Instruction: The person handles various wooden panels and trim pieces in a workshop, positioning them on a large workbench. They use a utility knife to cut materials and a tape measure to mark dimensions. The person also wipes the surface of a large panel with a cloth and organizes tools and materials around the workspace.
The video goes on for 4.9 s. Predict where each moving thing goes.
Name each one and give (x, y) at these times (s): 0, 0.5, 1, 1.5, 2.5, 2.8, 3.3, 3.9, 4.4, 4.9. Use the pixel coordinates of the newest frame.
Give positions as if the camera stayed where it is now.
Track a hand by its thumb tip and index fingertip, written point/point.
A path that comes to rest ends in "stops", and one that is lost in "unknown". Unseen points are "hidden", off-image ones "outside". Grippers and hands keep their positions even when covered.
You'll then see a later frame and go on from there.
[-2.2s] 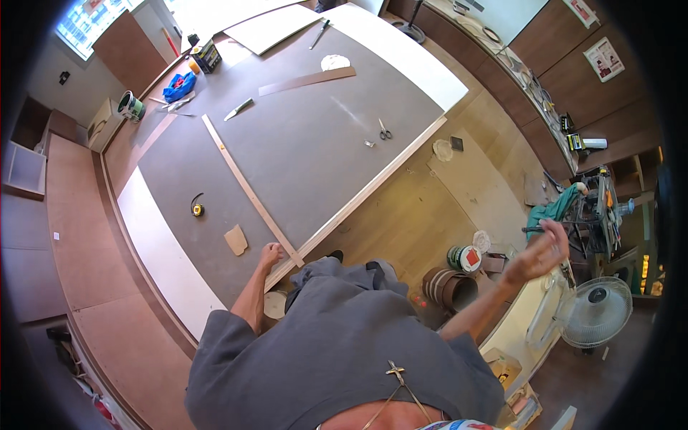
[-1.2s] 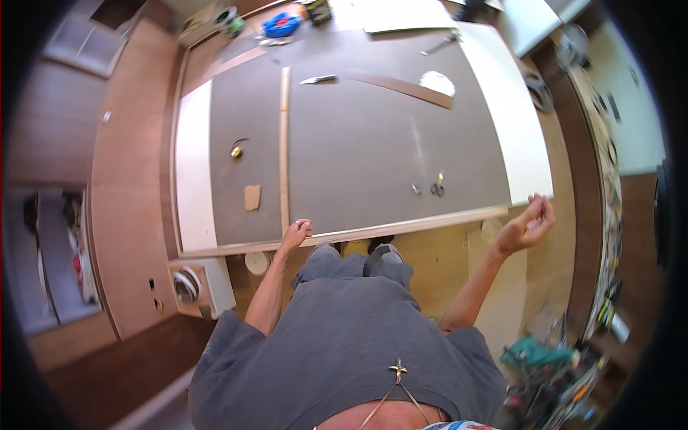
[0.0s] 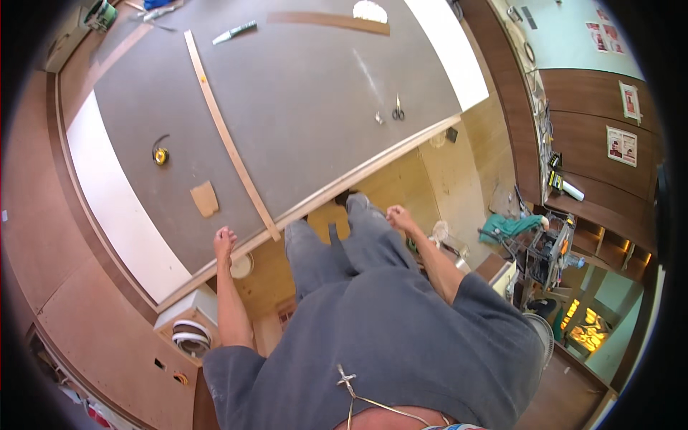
brown laminate strip: (329, 19) (329, 19) (329, 19) (332, 24) (335, 41) (333, 76) (278, 134) (288, 134) (245, 150) (251, 166)
black-handled scissors: (398, 110) (398, 110) (398, 110) (398, 110) (398, 110) (398, 110) (398, 110) (390, 118) (381, 117) (356, 143)
small grey metal piece: (378, 118) (378, 118) (378, 118) (378, 118) (378, 118) (378, 118) (378, 118) (378, 118) (376, 123) (349, 155)
left hand: (226, 226)/(229, 225) (253, 230)/(256, 229) (327, 292)/(330, 293) (362, 307)/(363, 311) (341, 236)/(345, 240) (322, 161)/(323, 164) (318, 146)/(309, 144) (323, 167)/(319, 167) (262, 193)/(253, 198) (270, 187)/(257, 195)
right hand: (389, 212)/(387, 212) (388, 180)/(387, 180) (382, 90)/(380, 91) (378, 31)/(384, 23) (365, 78)/(364, 80) (362, 124)/(356, 126) (390, 95)/(398, 93) (387, 121)/(391, 118) (376, 122)/(383, 121) (353, 150)/(360, 146)

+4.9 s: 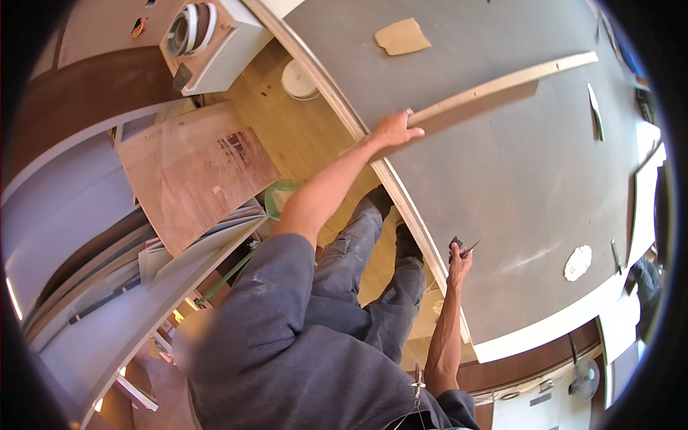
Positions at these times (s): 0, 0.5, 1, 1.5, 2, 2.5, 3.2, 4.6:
brown laminate strip: (457, 114) (343, 220) (250, 306) (244, 242) (222, 171) stops
long pale wooden stick: (484, 89) (424, 112) (269, 195) (237, 158) (234, 130) hidden hidden hidden
black-handled scissors: (467, 250) (461, 251) (452, 278) (392, 214) (386, 197) (210, 47) hidden hidden
small grey metal piece: (455, 243) (448, 244) (443, 273) (383, 213) (374, 200) (268, 103) outside hidden
left hand: (421, 135)/(407, 113) (335, 233)/(325, 214) (311, 312)/(306, 303) (297, 250)/(299, 252) (318, 256)/(318, 253) (244, 179)/(252, 177) (210, 141)/(219, 142) (176, 45)/(184, 45)
right hand: (457, 243)/(460, 252) (452, 242)/(458, 250) (449, 271)/(457, 275) (394, 214)/(406, 217) (383, 200)/(396, 202) (210, 59)/(221, 66) outside (309, 78)/(323, 78)

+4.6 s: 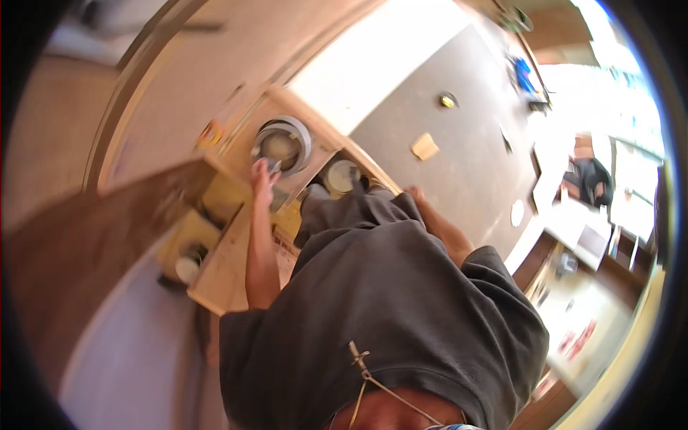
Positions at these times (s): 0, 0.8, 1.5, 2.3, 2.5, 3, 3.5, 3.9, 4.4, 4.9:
green-handled knife: (505, 140) (505, 140) (505, 140) (505, 140) (505, 140) (505, 140) (505, 140) (505, 140) (503, 138) (491, 155)
left hand: (265, 162)/(265, 160) (285, 181)/(282, 178) (335, 214)/(330, 211) (367, 192)/(364, 191) (381, 175)/(377, 175) (419, 172)/(413, 168) (455, 138)/(454, 132) stops
right hand: (401, 188)/(403, 185) (431, 197)/(430, 190) (568, 334)/(561, 332) (555, 279)/(557, 272) (504, 220)/(509, 213) (435, 234)/(432, 232) (462, 196)/(463, 195) (462, 193)/(463, 193) (503, 149)/(507, 145) (487, 165)/(489, 166)

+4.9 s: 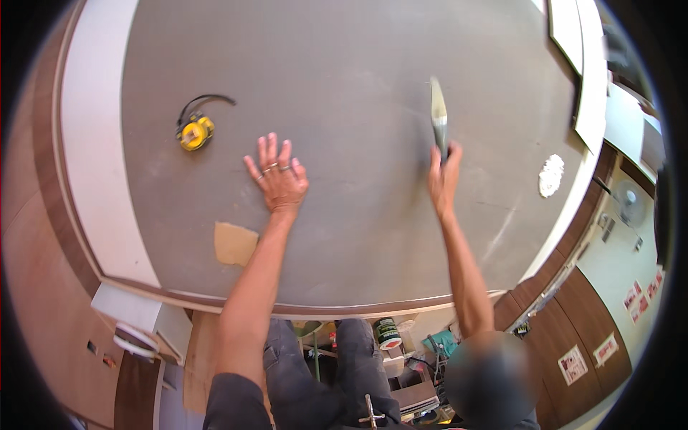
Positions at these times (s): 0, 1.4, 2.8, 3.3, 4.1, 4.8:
green-handled knife: (440, 120) (257, 235) (214, 390) (218, 425) hidden hidden
yellow tape measure: (195, 133) (224, 289) (224, 398) (223, 416) hidden hidden
tan cardboard piece: (234, 244) (232, 244) (216, 392) (219, 429) (151, 370) (126, 339)
left hand: (293, 162)/(287, 141) (224, 285)/(220, 270) (225, 395)/(218, 377) (231, 420)/(220, 396) (135, 348)/(136, 339) (131, 339)/(126, 342)
right hand: (436, 150)/(448, 145) (251, 243)/(261, 231) (242, 385)/(233, 370) (247, 422)/(233, 412) (369, 393)/(378, 383) (357, 397)/(359, 390)

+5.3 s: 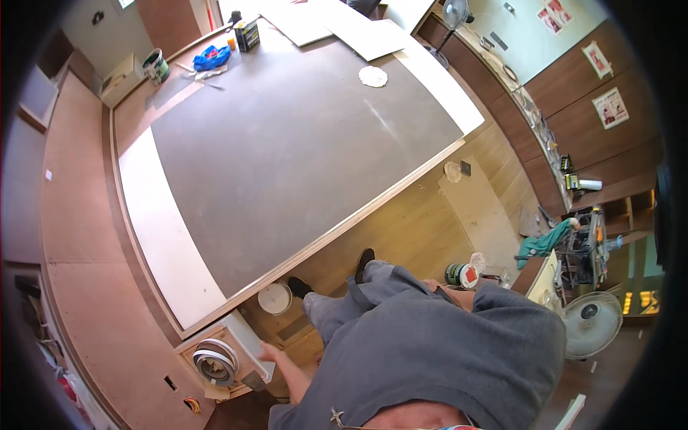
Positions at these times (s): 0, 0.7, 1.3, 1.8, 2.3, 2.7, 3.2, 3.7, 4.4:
large grey and white panel: (296, 150) (296, 150) (296, 150) (296, 150) (296, 150) (346, 114) (366, 118) (369, 128) (361, 130)
left hand: (259, 341)/(254, 349) (322, 246)/(308, 245) (355, 175)/(342, 176) (383, 195)/(369, 197) (434, 210)/(421, 218) (438, 192)/(427, 198) (435, 184)/(431, 188) (411, 169)/(411, 175) (415, 158)/(413, 165)
right hand: (418, 282)/(417, 285) (434, 241)/(430, 242) (450, 198)/(447, 200) (459, 168)/(459, 171) (454, 149)/(455, 157) (455, 150)/(456, 155) (459, 137)/(459, 140) (468, 120)/(468, 124) (470, 121)/(469, 124)

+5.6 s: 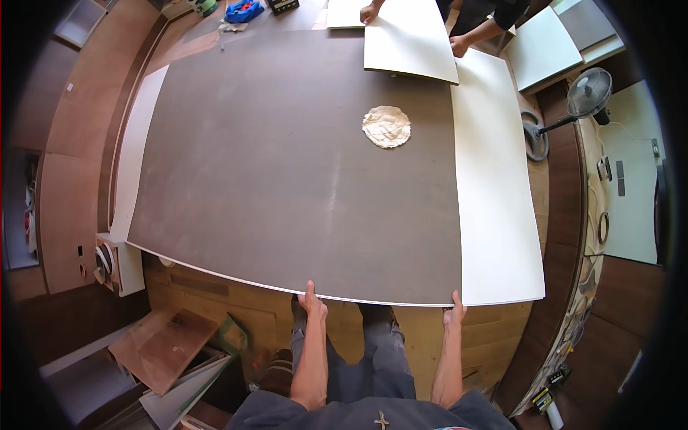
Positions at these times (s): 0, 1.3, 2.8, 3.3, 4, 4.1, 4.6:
large grey and white panel: (312, 161) (332, 175) stops
left hand: (311, 282)/(302, 278) (324, 355)/(321, 353) (482, 332)/(478, 329) (511, 279)/(504, 278) (539, 259)/(531, 262) (548, 247)/(541, 252) (550, 223)/(546, 225)
right hand: (456, 292)/(461, 287) (440, 339)/(448, 333) (568, 253)/(565, 246) (548, 208)/(543, 205) (514, 164)/(511, 162) (500, 146)/(496, 144) (429, 128)/(420, 121)

